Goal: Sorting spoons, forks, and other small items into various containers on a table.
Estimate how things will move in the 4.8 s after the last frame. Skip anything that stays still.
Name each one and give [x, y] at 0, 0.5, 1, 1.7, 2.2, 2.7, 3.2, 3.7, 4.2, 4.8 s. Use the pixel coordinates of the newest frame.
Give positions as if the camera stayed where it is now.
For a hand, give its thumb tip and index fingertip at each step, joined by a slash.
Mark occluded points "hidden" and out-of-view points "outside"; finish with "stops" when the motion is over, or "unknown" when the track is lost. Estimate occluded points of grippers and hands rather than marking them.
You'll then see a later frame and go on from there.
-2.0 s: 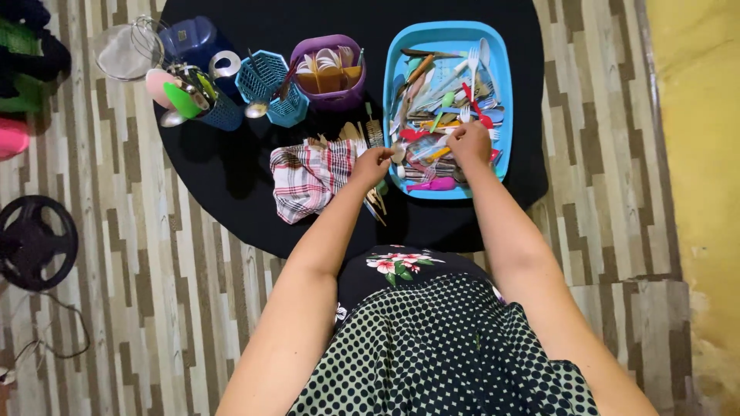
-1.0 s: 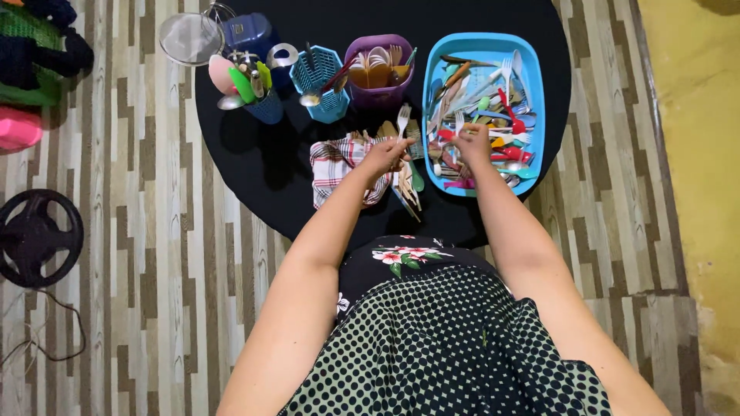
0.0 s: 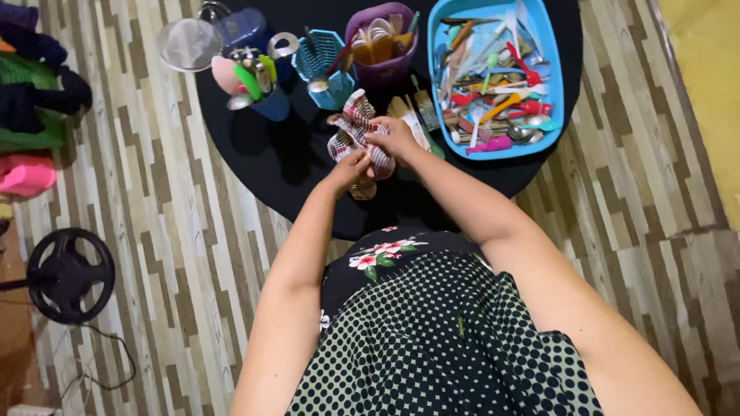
red and white plaid cloth: [360, 141] [371, 139] [369, 142] [370, 166] [397, 159] stops
white plastic fork: [369, 157] [365, 150] [366, 139] [369, 124] [367, 113] [408, 31] [405, 27] hidden hidden hidden
white plastic fork: [475, 127] [475, 127] [475, 127] [475, 127] [475, 127] [475, 127] [475, 127] [475, 127] [466, 120] [428, 105]
left hand: [370, 155]/[374, 159] [365, 150]/[369, 153] [351, 146]/[356, 149] [367, 115]/[366, 113] [363, 99]/[365, 91] [390, 44]/[392, 20] [395, 63]/[393, 34] [428, 106]/[436, 88] [444, 148]/[450, 136] [430, 115]/[425, 111]
right hand: [362, 137]/[369, 120] [366, 119]/[370, 118] [367, 112]/[366, 114] [366, 142]/[373, 141] [370, 122]/[370, 94] [425, 20]/[421, 20] [413, 13]/[408, 7] [478, 57]/[478, 51] [458, 136]/[468, 136] [427, 123]/[427, 120]

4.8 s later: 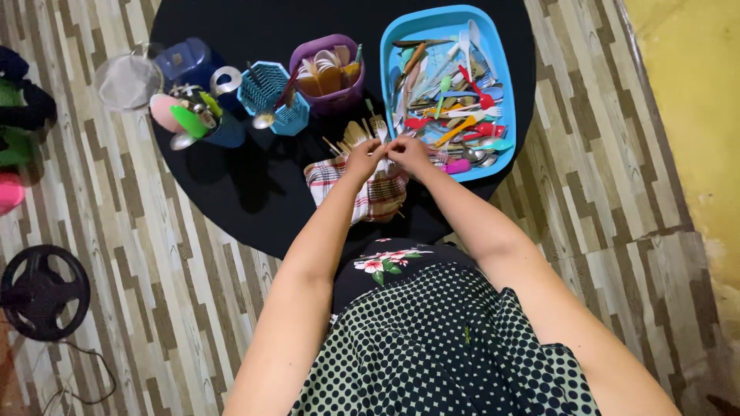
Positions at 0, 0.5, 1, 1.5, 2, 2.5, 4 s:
red and white plaid cloth: [364, 191] [370, 189] [360, 175] [366, 156] [365, 167] [364, 165] [366, 186]
white plastic fork: [383, 138] [349, 131] [364, 126] [344, 123] [340, 115] [346, 122] [346, 75]
left hand: [387, 144]/[383, 139] [358, 140]/[360, 132] [373, 143]/[370, 140] [355, 136]/[350, 132] [348, 110]/[343, 106] [344, 106]/[341, 104] [338, 92]/[339, 70]
right hand: [386, 152]/[386, 148] [401, 161]/[404, 159] [354, 130]/[372, 107] [374, 101]/[394, 83] [356, 136]/[353, 102] [358, 145]/[355, 106] [360, 73]/[360, 69]

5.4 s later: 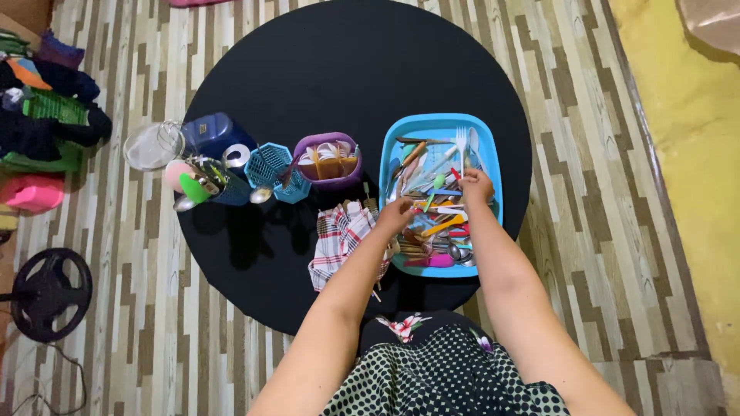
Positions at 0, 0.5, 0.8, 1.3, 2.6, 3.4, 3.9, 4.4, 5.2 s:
red and white plaid cloth: [345, 240] [345, 240] [355, 257] [335, 237] [313, 230] [331, 230] [322, 256] stops
large white plastic fork: [461, 150] [366, 180] [313, 202] [303, 218] [288, 212] [283, 223] [281, 218] [317, 162] [326, 168]
left hand: [413, 211]/[414, 203] [385, 189]/[385, 183] [352, 199]/[351, 195] [336, 212]/[336, 207] [331, 197]/[331, 193] [298, 175]/[303, 176] [340, 161]/[346, 152] [359, 143]/[361, 127] [346, 158]/[353, 146]
right hand: [458, 181]/[464, 169] [390, 202]/[395, 191] [365, 237]/[360, 210] [361, 199]/[362, 183] [351, 181]/[345, 180] [350, 227]/[353, 226] [338, 163]/[333, 153] [357, 134]/[356, 140] [357, 153]/[360, 150]

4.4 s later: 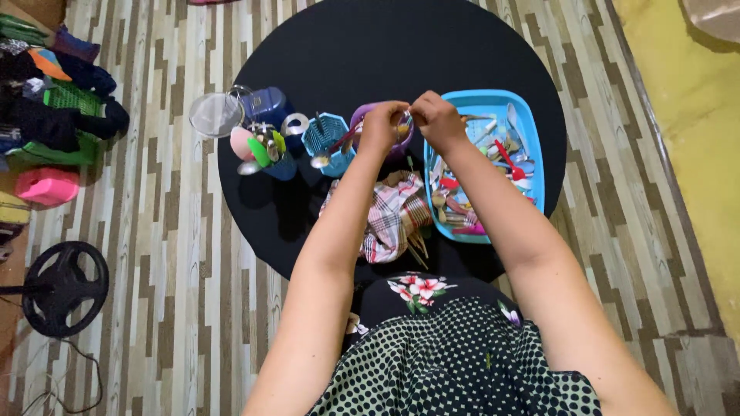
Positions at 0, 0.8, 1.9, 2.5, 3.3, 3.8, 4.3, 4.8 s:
large white plastic fork: [405, 119] [398, 136] hidden hidden hidden hidden hidden hidden
white plastic fork: [520, 184] [520, 184] [520, 184] [520, 184] [520, 184] [520, 184] [515, 215] [500, 212]
red plastic spoon: [511, 162] [511, 162] [511, 162] [511, 162] [511, 162] [511, 162] [532, 184] [530, 185]
left hand: [406, 122]/[409, 106] [391, 138]/[398, 126] [390, 147]/[397, 129] [384, 146]/[388, 137] [418, 178]/[426, 165] [446, 226]/[459, 207] [435, 233]/[443, 210] [434, 224]/[438, 201]
right hand: [413, 109]/[412, 114] [402, 132]/[406, 129] [406, 102]/[412, 108] [400, 115]/[405, 115] [440, 181]/[436, 166] [509, 216]/[511, 204] [506, 219]/[505, 214] [500, 208]/[497, 203]

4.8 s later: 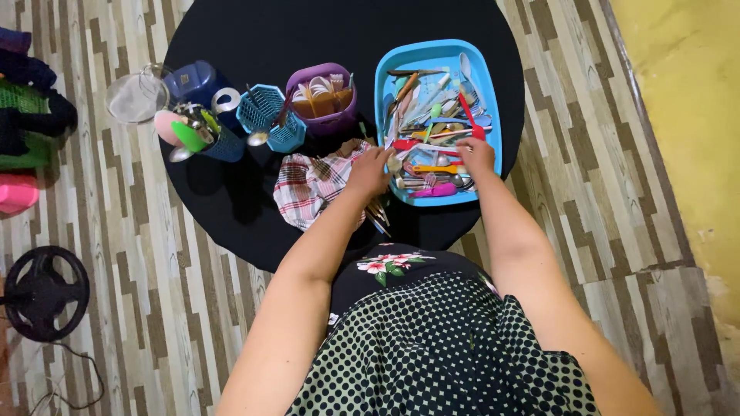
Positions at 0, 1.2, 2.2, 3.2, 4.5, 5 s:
red and white plaid cloth: [314, 187] [351, 179] [325, 175] [333, 171] [337, 188] [346, 196]
white plastic fork: [437, 148] [320, 151] [316, 172] [319, 166] [268, 160] [278, 96]
left hand: [391, 173]/[392, 149] [338, 161]/[344, 161] [337, 180]/[341, 180] [341, 173]/[345, 171] [293, 126]/[295, 126] [323, 85]/[327, 74]
right hand: [458, 148]/[455, 144] [388, 178]/[386, 146] [328, 139]/[333, 141] [334, 136]/[339, 137] [322, 164]/[322, 151] [338, 80]/[333, 76]

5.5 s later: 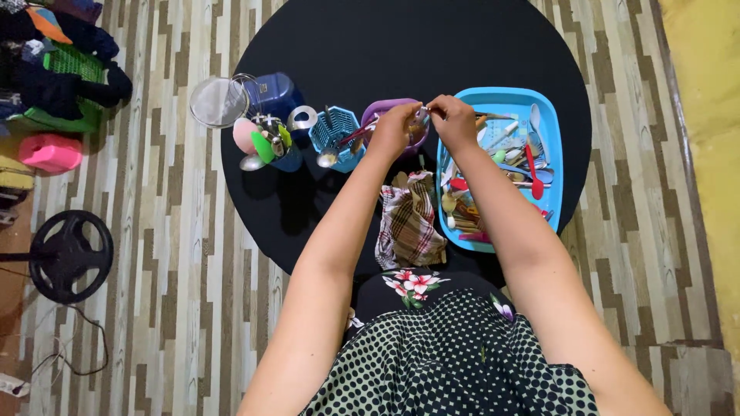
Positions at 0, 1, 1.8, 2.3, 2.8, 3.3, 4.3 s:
red and white plaid cloth: [409, 222] [409, 222] [409, 222] [409, 222] [409, 222] [409, 222] [449, 241]
white plastic spoon: hidden hidden hidden hidden hidden [446, 210] [468, 163]
left hand: [412, 119]/[422, 106] [404, 144]/[415, 129] [454, 212]/[463, 193] [457, 224]/[465, 205] [444, 229]/[452, 211] [448, 214]/[450, 201] [478, 190]/[474, 186]
right hand: [431, 109]/[427, 108] [419, 139]/[422, 136] [497, 222]/[498, 211] [514, 217]/[511, 209] [481, 196]/[475, 190] [471, 198]/[472, 193] [456, 217]/[461, 214]

